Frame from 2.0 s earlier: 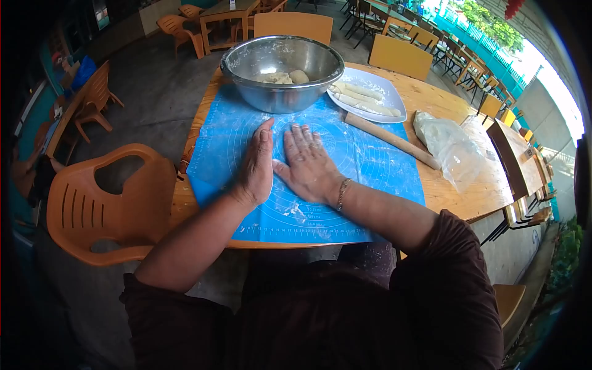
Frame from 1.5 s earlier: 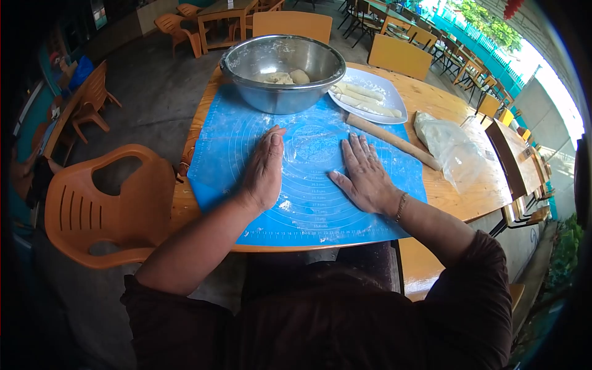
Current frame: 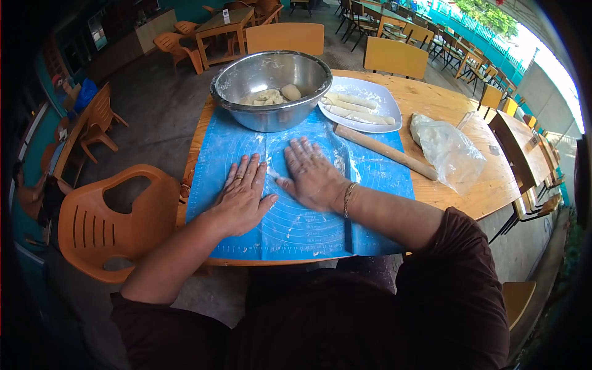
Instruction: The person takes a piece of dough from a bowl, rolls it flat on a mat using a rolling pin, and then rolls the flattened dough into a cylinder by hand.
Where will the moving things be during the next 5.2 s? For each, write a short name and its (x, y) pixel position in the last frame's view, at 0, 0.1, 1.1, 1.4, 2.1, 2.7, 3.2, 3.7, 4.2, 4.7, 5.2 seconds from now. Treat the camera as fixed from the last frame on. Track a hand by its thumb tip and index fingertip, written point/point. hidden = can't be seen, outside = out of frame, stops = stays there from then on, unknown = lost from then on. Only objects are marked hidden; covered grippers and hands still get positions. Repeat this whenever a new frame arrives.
piece of pale dough: (290, 92) (290, 92) (290, 92) (290, 92) (290, 92) (290, 94) (290, 95) (289, 94) (296, 101) (299, 102) (294, 84)
left hand: (271, 195)/(259, 164) (271, 199)/(259, 165) (267, 212)/(261, 172) (296, 172)/(289, 150) (323, 202)/(315, 180) (264, 100)/(249, 89) (282, 115)/(266, 112) (279, 125)/(270, 117) (279, 123)/(270, 113) (279, 122)/(270, 112) (279, 123)/(271, 108)
right hand: (285, 175)/(297, 144) (287, 196)/(292, 162) (377, 204)/(380, 170) (337, 186)/(346, 153) (335, 175)/(332, 167) (273, 101)/(278, 91) (257, 95)/(271, 97) (260, 93)/(265, 100) (271, 98)/(283, 105) (285, 105)/(291, 106) (288, 82)/(282, 78)

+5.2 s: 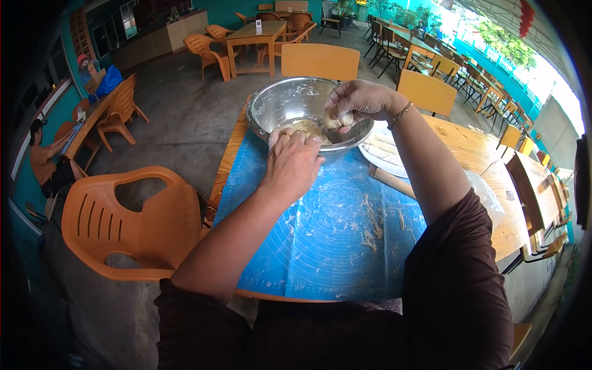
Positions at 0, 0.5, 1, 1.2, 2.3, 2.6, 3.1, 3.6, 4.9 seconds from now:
piece of pale dough: (337, 119) (385, 164) (372, 198) (377, 207) (366, 219) (360, 218) (377, 185) (365, 206) (359, 213)
left hand: (320, 159)/(313, 142) (372, 147)/(363, 140) (366, 165)/(384, 176) (360, 165)/(386, 177) (367, 172)/(382, 201) (363, 173)/(367, 193) (359, 168)/(358, 170) (367, 172)/(371, 186) (384, 191)/(377, 195)
right hand: (333, 118)/(327, 112) (396, 164)/(376, 150) (395, 197)/(395, 177) (384, 191)/(384, 166) (401, 173)/(381, 173) (375, 198)/(366, 188) (369, 196)/(377, 170) (390, 184)/(376, 167) (422, 212)/(421, 197)

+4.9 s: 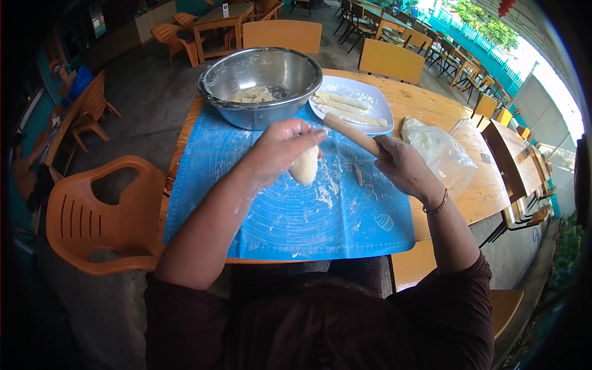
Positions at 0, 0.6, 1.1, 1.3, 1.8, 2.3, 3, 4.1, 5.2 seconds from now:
piece of pale dough: (304, 164) (328, 182) (353, 178) (366, 186) (393, 202) (393, 203) (393, 203) (317, 191) (319, 193)
wooden rolling pin: (375, 148) (373, 163) (369, 174) (387, 193) (391, 215) (391, 217) (388, 215) (372, 164) (333, 186)
left hand: (327, 138)/(323, 145) (339, 163)/(332, 166) (345, 168)/(341, 151) (337, 168)/(334, 151) (353, 218)/(346, 177) (325, 224)/(303, 175) (298, 201)/(289, 162) (320, 186)/(317, 173) (313, 184)/(306, 150)
right hand: (380, 165)/(378, 150) (363, 170)/(372, 168) (359, 188)/(369, 173) (382, 204)/(394, 193) (386, 222)/(398, 191) (387, 223)/(400, 190) (387, 222)/(400, 191) (360, 167)/(362, 160) (348, 165)/(361, 147)

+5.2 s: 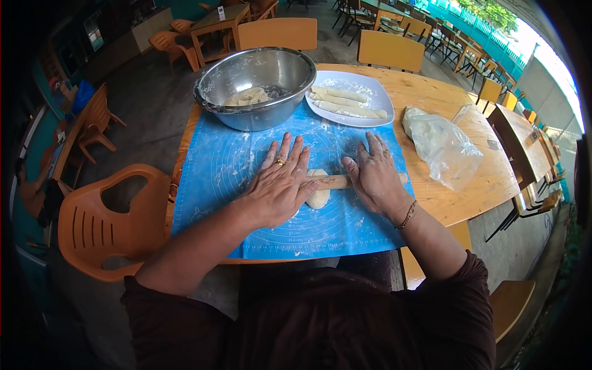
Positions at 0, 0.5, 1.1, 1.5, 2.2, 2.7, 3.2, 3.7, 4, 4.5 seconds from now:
piece of pale dough: (316, 189) (316, 189) (316, 189) (316, 189) (316, 189) (316, 189) (316, 189) (316, 189) (312, 200) (325, 200)
wooden rolling pin: (337, 182) (332, 179) (327, 169) (327, 168) (331, 193) (332, 206) (329, 218) (330, 227) (334, 221) (408, 169)
left hand: (311, 182)/(304, 148) (310, 168)/(295, 142) (304, 148)/(286, 130) (305, 150)/(290, 134) (320, 216)/(292, 169) (314, 248)/(296, 192) (299, 262)/(298, 216) (287, 240)/(294, 219) (313, 173)/(310, 155) (335, 179)/(325, 162)
right hand: (347, 160)/(360, 141) (341, 159)/(350, 125) (336, 143)/(349, 111) (327, 139)/(352, 109) (336, 192)/(355, 154) (343, 229)/(351, 183) (354, 248)/(348, 209) (363, 241)/(345, 222) (357, 232)/(341, 212) (423, 200)/(422, 179)

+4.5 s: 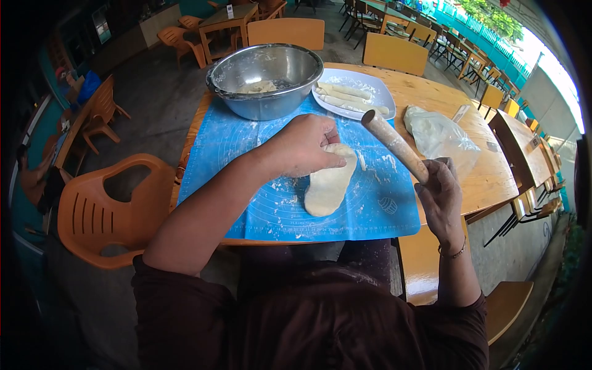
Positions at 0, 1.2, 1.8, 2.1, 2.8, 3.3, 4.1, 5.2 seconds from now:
piece of pale dough: (329, 181) (300, 198) stops
wooden rolling pin: (408, 157) (323, 194) (322, 183) (320, 179) (320, 207) (319, 216) (318, 207) (320, 236)
left hand: (339, 162)/(330, 147) (293, 169)/(279, 150) (292, 150)/(272, 132) (289, 143)/(271, 129) (299, 213)/(274, 171) (295, 218)/(274, 175) (295, 195)/(277, 161) (270, 238)/(278, 228)
right hand: (422, 187)/(421, 167) (334, 204)/(327, 181) (341, 162)/(354, 131) (337, 158)/(352, 126) (344, 208)/(360, 167) (342, 225)/(355, 183) (339, 200)/(350, 158) (374, 245)/(364, 224)

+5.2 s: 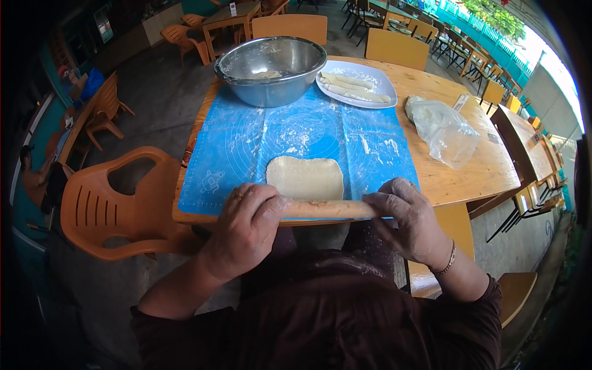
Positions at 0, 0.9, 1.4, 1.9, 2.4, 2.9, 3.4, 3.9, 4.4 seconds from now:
wooden rolling pin: (327, 209) (313, 172) (310, 160) (312, 153) (309, 179) (306, 156) (305, 189) (305, 205) (310, 200)
left hand: (276, 212)/(285, 201) (287, 146)/(273, 115) (283, 130)/(278, 113) (288, 122)/(284, 117) (284, 174)/(275, 141) (289, 129)/(272, 110) (281, 204)/(272, 167) (265, 237)/(271, 197) (272, 164)/(278, 158)
right hand: (380, 220)/(369, 198) (331, 168)/(346, 135) (329, 146)/(340, 123) (331, 137)/(343, 112) unknown

